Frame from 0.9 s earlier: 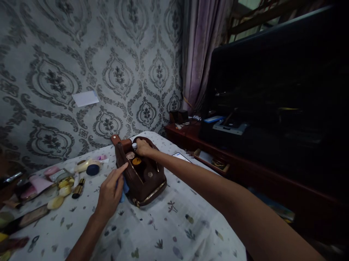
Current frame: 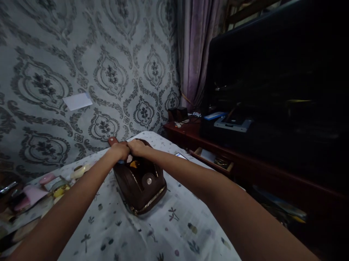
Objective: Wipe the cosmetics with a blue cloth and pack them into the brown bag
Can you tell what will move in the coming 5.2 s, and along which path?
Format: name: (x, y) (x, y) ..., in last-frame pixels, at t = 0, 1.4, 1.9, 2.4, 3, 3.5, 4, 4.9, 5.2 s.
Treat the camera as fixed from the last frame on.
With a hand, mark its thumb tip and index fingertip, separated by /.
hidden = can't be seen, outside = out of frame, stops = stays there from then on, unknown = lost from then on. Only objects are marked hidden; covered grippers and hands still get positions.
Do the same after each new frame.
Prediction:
blue cloth: (121, 162) (114, 154) (122, 154) (110, 198) (113, 215) (114, 217) (112, 203) (84, 177) (76, 177)
left hand: (130, 157)/(129, 153) (134, 159)/(133, 154) (121, 145)/(121, 148) (111, 185)/(115, 177) (113, 207)/(118, 204) (114, 210)/(117, 206) (111, 218)/(116, 215) (82, 178)/(86, 176) (94, 175)/(89, 168)
right hand: (129, 150)/(129, 149) (133, 152)/(131, 147) (127, 162)/(135, 166) (114, 177)/(115, 173) (138, 196)/(135, 189) (142, 215)/(130, 211) (96, 237)/(91, 232) (103, 205)/(100, 203) (103, 205)/(99, 206)

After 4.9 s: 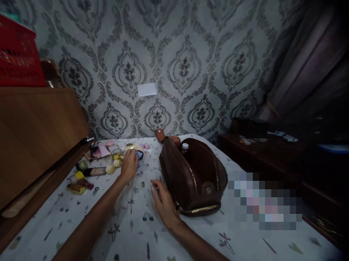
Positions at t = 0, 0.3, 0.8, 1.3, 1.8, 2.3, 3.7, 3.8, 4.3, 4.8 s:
blue cloth: (138, 154) (130, 151) (135, 151) (122, 155) (122, 158) (122, 156) (128, 174) (131, 174) (136, 188) (140, 190)
frosted jar with gold lid: (117, 156) (117, 156) (117, 156) hidden hidden hidden (137, 174) (142, 179) (145, 189) (147, 196)
left hand: (138, 154)/(139, 154) (143, 156)/(140, 148) (140, 157)/(141, 147) (121, 154)/(122, 149) (118, 162)/(125, 153) (122, 160)/(121, 152) (136, 162)/(133, 168) (139, 163)/(138, 169) (141, 174)/(138, 182) (149, 183)/(148, 181)
right hand: (153, 187)/(149, 183) (153, 187)/(148, 185) (153, 187)/(148, 185) (153, 187)/(148, 186) (152, 187)/(148, 188) (152, 187)/(147, 190) (151, 188)/(147, 189) (151, 188)/(148, 187) (144, 197)/(149, 188) (142, 206)/(146, 188)

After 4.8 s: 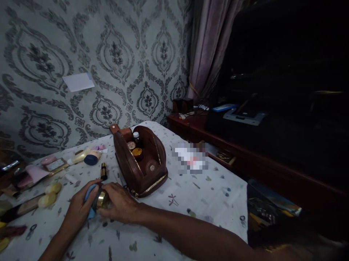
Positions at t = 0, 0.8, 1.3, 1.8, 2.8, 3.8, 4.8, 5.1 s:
blue cloth: (91, 199) (82, 200) (82, 200) (82, 206) (84, 202) (84, 198) (82, 211) (81, 211)
frosted jar with gold lid: (101, 199) (100, 204) (92, 204) (96, 203) (96, 199) (99, 195) stops
left hand: (98, 186)/(101, 184) (82, 176)/(89, 175) (82, 200)/(88, 189) (84, 204)/(94, 192) (86, 201)/(96, 189) (91, 204)/(95, 188) (88, 203)/(89, 201) (88, 203)/(85, 204)
right hand: (95, 213)/(98, 192) (93, 225)/(95, 197) (94, 218)/(94, 192) (92, 217)/(94, 196) (92, 212)/(96, 194) (93, 196)/(102, 189) (91, 207)/(101, 191) (90, 213)/(95, 189)

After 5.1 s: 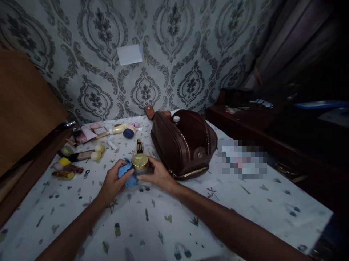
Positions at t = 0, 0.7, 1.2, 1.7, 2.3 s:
blue cloth: (127, 173) (130, 177) (137, 172) (130, 168) (128, 170)
frosted jar with gold lid: (140, 165) (140, 165) (144, 179) (137, 177) (139, 173)
left hand: (134, 169)/(128, 169) (132, 180)/(136, 173) (135, 177)/(142, 167) (132, 168)/(135, 165) (133, 175)/(134, 159)
right hand: (136, 177)/(137, 160) (137, 177)/(141, 163) (135, 187)/(138, 173) (134, 189)/(134, 170) (135, 186)/(136, 166)

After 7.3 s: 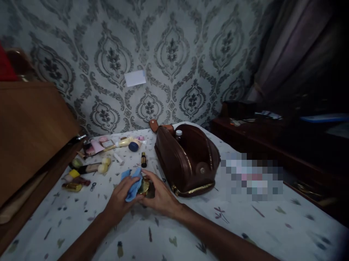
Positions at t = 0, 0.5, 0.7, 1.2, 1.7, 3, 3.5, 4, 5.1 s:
blue cloth: (133, 184) (134, 183) (132, 186) (130, 189) (130, 185) (130, 202) (132, 203) (137, 199) (173, 165)
frosted jar with gold lid: (146, 188) (148, 187) (147, 187) (149, 185) (146, 183) (146, 188) (146, 188) (157, 177) (185, 150)
left hand: (140, 194)/(140, 179) (143, 194)/(141, 176) (142, 194)/(139, 178) (140, 193)/(137, 188) (145, 201)/(138, 177) (141, 196)/(138, 199) (141, 196)/(136, 197) (148, 187)/(140, 190) (172, 169)/(192, 160)
right hand: (140, 200)/(141, 170) (145, 195)/(140, 172) (144, 194)/(138, 175) (142, 192)/(141, 173) (141, 187)/(145, 168) (137, 204)/(141, 173) (138, 205)/(142, 174) (149, 190)/(157, 161) (189, 157)/(184, 147)

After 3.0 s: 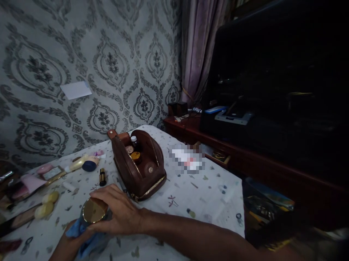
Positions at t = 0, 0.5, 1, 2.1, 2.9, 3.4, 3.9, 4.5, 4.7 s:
blue cloth: (83, 236) (85, 236) (88, 228) (119, 176) (118, 178) (118, 178) (118, 179) (93, 197) (93, 191)
frosted jar with gold lid: (95, 211) (96, 212) (98, 197) (137, 155) (138, 160) (140, 164) stops
left hand: (95, 222)/(95, 226) (96, 221)/(93, 225) (98, 208)/(93, 216) (120, 180)/(135, 164) (119, 181)/(135, 164) (122, 180)/(135, 164) (121, 180)/(134, 162) (93, 202)/(106, 183) (93, 199)/(105, 179)
right hand: (82, 237)/(86, 197) (83, 238)/(88, 198) (86, 217)/(95, 180) (139, 160)/(135, 152) (138, 165)/(138, 163) (159, 194)/(146, 179) (152, 193)/(140, 189) (127, 212)/(114, 218) (109, 218)/(98, 226)

